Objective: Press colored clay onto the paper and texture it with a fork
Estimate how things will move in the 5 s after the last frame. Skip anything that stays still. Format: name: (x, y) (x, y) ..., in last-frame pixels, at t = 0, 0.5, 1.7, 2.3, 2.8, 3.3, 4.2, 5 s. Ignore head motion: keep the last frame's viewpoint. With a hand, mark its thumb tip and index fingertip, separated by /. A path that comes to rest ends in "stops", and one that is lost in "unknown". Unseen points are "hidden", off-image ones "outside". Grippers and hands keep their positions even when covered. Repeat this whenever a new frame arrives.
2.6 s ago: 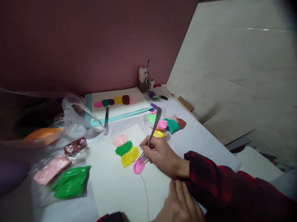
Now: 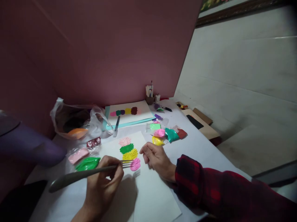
metal fork: (101, 170) (104, 171) (105, 172) (104, 173) (100, 176) (103, 173) (102, 171) (103, 169)

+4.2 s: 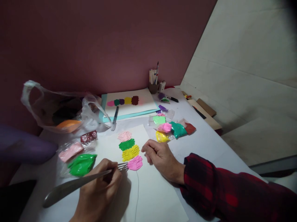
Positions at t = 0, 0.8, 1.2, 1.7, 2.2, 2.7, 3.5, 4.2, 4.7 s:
left hand: (118, 168)/(119, 174) (120, 165)/(121, 168) (120, 165)/(120, 169) (120, 167)/(122, 170) (119, 168)/(120, 171) (116, 168)/(117, 171) (118, 165)/(118, 170) (120, 164)/(122, 167) (119, 163)/(120, 166)

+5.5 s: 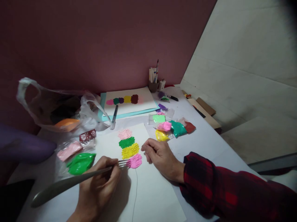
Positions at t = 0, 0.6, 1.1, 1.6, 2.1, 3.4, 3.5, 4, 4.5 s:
metal fork: (95, 173) (95, 171) (89, 173) (94, 171) (91, 173) (94, 173) (95, 173) (91, 175) (94, 187)
left hand: (116, 164)/(117, 167) (116, 164)/(118, 167) (113, 163)/(114, 166) (116, 165)/(117, 169) (114, 164)/(115, 165) (118, 165)/(119, 170) (118, 165)/(119, 169) (121, 165)/(122, 165) (118, 176)/(116, 188)

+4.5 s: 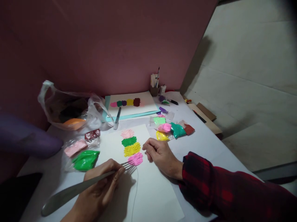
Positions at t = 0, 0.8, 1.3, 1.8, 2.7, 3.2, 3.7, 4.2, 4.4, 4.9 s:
right hand: (145, 145)/(145, 153) (151, 124)/(141, 118) unknown

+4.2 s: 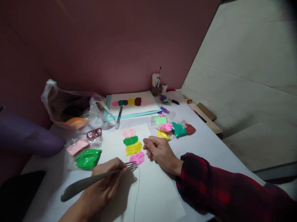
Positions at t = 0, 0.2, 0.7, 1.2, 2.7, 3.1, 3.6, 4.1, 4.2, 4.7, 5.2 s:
metal fork: (106, 175) (106, 173) (104, 172) (101, 172) (105, 172) (104, 170) (99, 168) (100, 167) (100, 167) (99, 165) (96, 165)
left hand: (127, 169)/(126, 179) (127, 169)/(126, 178) (125, 167)/(122, 178) (120, 169)/(118, 179) (124, 167)/(123, 177) (124, 167)/(121, 179) (120, 166)/(117, 177) (121, 166)/(119, 177) (122, 166)/(119, 176) (121, 164)/(117, 175) (119, 163)/(116, 175)

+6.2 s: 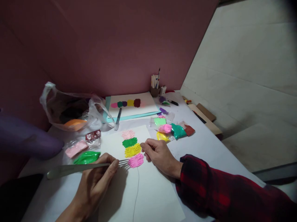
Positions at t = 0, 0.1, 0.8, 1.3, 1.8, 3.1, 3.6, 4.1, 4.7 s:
metal fork: (93, 166) (95, 165) (97, 163) (96, 163) (97, 163) (97, 162) (99, 162) (96, 163) (95, 163)

